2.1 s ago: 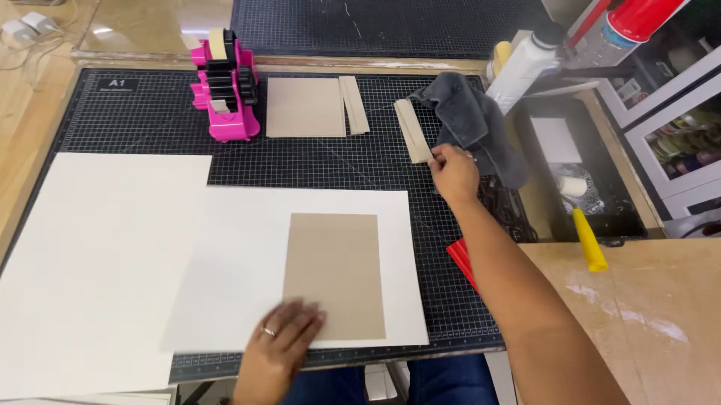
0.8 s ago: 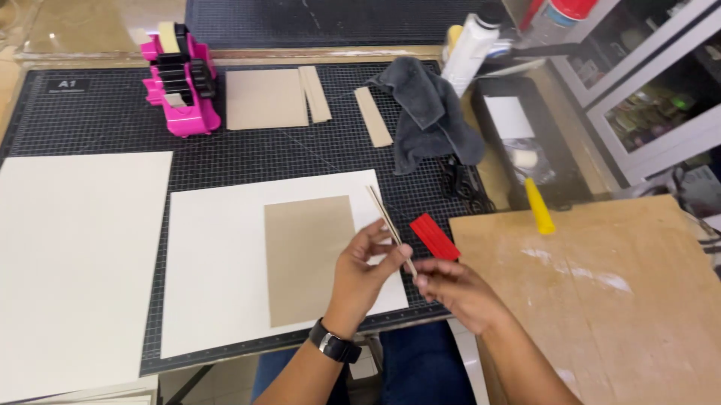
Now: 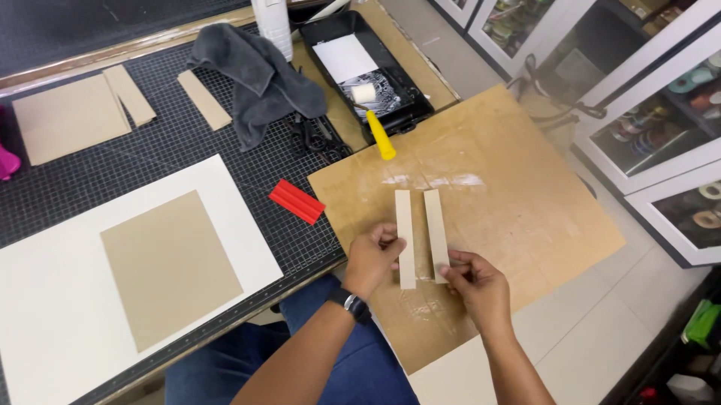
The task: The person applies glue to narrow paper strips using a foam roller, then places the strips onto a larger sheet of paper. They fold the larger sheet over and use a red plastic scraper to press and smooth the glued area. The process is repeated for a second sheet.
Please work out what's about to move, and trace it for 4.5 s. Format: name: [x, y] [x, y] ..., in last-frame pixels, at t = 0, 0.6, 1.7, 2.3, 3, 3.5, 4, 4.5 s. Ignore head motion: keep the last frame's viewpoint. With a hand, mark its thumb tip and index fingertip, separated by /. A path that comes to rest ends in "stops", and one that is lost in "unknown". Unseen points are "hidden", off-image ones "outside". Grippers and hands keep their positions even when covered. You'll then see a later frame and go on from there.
foam roller with yellow handle: [374, 121] [374, 121] [373, 116] [365, 85] [464, 216] [455, 250] [445, 272] [445, 266]
left hand: [403, 242]/[401, 231] [416, 236]/[405, 216] [372, 178]/[375, 164] [376, 168]/[385, 154] [403, 265]/[414, 241] [424, 295]/[435, 272] [435, 323]/[438, 285] [409, 392]/[432, 339]
right hand: [442, 270]/[448, 255] [438, 265]/[442, 250] [374, 144]/[382, 119] [371, 95]/[368, 85] [474, 237]/[476, 213] [461, 274]/[465, 246] [453, 296]/[454, 269] [450, 282]/[451, 262]

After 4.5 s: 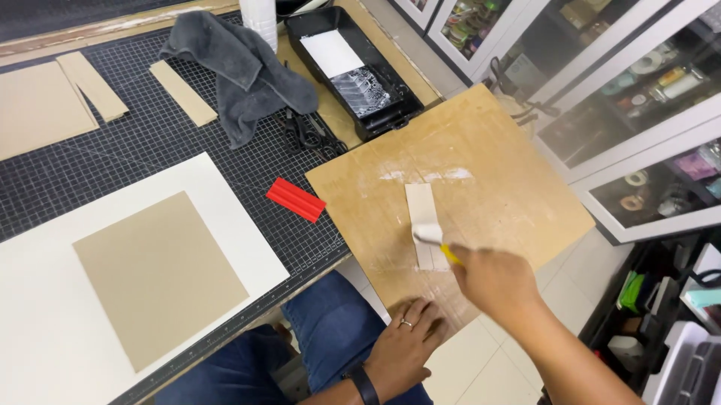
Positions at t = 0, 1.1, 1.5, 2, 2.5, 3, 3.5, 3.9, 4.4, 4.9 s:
foam roller with yellow handle: [448, 253] [459, 261] [469, 284] [445, 203] [473, 275] [444, 259] [452, 277] [433, 215] [449, 245] [476, 289]
left hand: [423, 376]/[444, 323] [430, 340]/[442, 316] stops
right hand: [455, 267]/[453, 249] [469, 281]/[468, 258] [478, 304]/[474, 281] [450, 219]/[452, 208] [483, 297]/[481, 270] [455, 279]/[451, 256] [461, 297]/[459, 276] [438, 230]/[442, 222] [459, 255]/[455, 246] [488, 304]/[486, 284]

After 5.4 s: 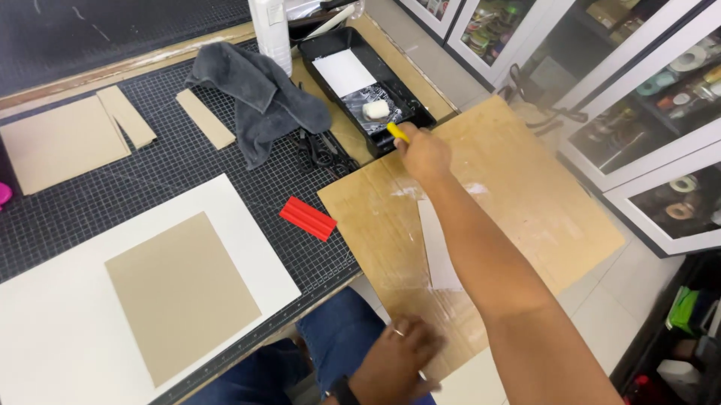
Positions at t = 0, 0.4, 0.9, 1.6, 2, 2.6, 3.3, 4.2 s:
narrow brown board strip: [433, 245] [433, 245] [437, 248] [411, 275] [406, 278] [320, 292] [234, 258] [236, 258]
left hand: [438, 389]/[445, 340] [416, 214]/[423, 196] [410, 212]/[415, 201] [362, 257]/[359, 254] [406, 285]/[438, 245] [318, 295]/[301, 243] [211, 253]/[210, 239] [215, 255]/[217, 241]
right hand: [399, 139]/[401, 126] [444, 290]/[456, 285] [441, 312]/[441, 296] [463, 306]/[460, 305] [455, 302]/[450, 299] [326, 311]/[330, 291] [228, 265]/[230, 244] [232, 264]/[234, 243]

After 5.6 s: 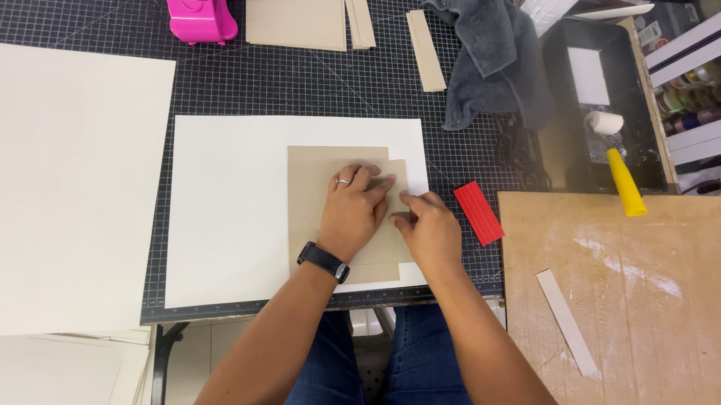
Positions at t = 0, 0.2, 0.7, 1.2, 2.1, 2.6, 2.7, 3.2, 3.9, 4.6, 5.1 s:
white paper sheet with brown board panel: [299, 207] [299, 207] [299, 207] [299, 207] [299, 207] [304, 207] [306, 204] [287, 195] [304, 239] [303, 215] [301, 208]
narrow brown board strip: [400, 209] [400, 210] [401, 210] [401, 211] [400, 212] [402, 213] [400, 218] [298, 289] [227, 284] [225, 221] [223, 233]
left hand: [382, 197]/[392, 183] [382, 198]/[392, 184] [395, 218]/[390, 183] [398, 239]/[396, 192] [397, 245]/[402, 192] [384, 235]/[367, 185] [357, 227]/[326, 184] [364, 189]/[349, 161] [374, 260]/[381, 237] [378, 225]/[370, 228] [574, 330]/[611, 323]
right hand: [396, 218]/[402, 195] [395, 219]/[402, 195] [404, 217]/[404, 194] [410, 221]/[411, 197] [419, 190]/[410, 181] [406, 179]/[389, 165] [408, 190]/[396, 170] [459, 234]/[468, 206] [489, 236]/[501, 214] [569, 351]/[588, 343] [572, 352]/[595, 347]

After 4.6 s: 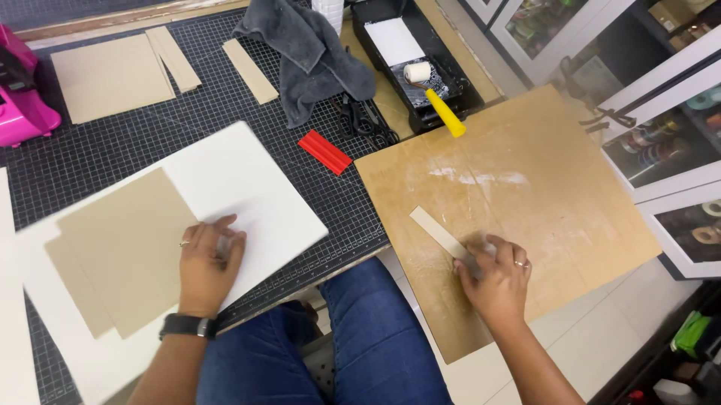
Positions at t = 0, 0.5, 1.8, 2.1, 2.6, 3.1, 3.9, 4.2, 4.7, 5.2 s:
white paper sheet with brown board panel: [169, 253] [164, 247] [183, 236] [217, 266] [224, 270] stops
narrow brown board strip: [78, 287] [83, 299] [84, 301] [119, 310] [123, 315] stops
narrow brown board strip: [446, 240] [447, 237] [297, 232] [276, 242] [245, 235] stops
left hand: [241, 233]/[233, 238] [450, 247]/[471, 228] [121, 200]/[87, 183] [175, 221]/[146, 203] [229, 239]/[219, 224] [223, 240]/[215, 220] stops
right hand: [459, 266]/[470, 253] [461, 265]/[473, 253] [295, 258]/[294, 232] [273, 265]/[272, 240] [243, 254]/[242, 231] [238, 254]/[239, 232] [239, 253]/[239, 230] [241, 254]/[240, 231] stops

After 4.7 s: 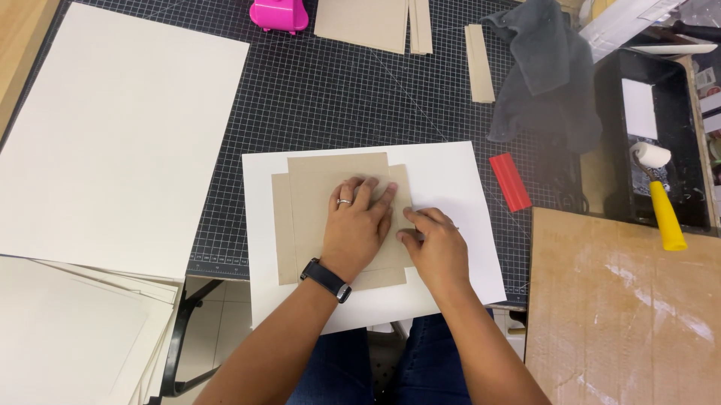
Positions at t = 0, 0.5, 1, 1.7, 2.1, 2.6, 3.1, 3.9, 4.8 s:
white paper sheet with brown board panel: [368, 234] [368, 234] [368, 234] [368, 234] [368, 234] [368, 234] [368, 234] [368, 234] [406, 226]
narrow brown board strip: [283, 227] [283, 227] [283, 227] [283, 227] [283, 227] [283, 227] [283, 227] [283, 227] [297, 235]
narrow brown board strip: [402, 215] [402, 214] [401, 215] [402, 213] [402, 214] [403, 216] [403, 216] [403, 216] [440, 218]
red plastic scraper: [509, 182] [509, 182] [509, 182] [509, 182] [509, 182] [509, 182] [509, 182] [509, 182] [547, 190]
left hand: [388, 211]/[394, 190] [387, 212]/[393, 190] [386, 213]/[393, 190] [400, 228]/[393, 189] [399, 230]/[397, 193] [399, 229]/[396, 194] [398, 230]/[404, 192] [400, 254]/[396, 194] [331, 315]/[366, 269]
right hand: [403, 236]/[407, 213] [400, 235]/[406, 211] [399, 236]/[406, 211] [406, 239]/[409, 205] [406, 239]/[409, 206] [418, 218]/[421, 196] [421, 220]/[416, 197] [423, 286]/[404, 264] [510, 191]/[525, 173]

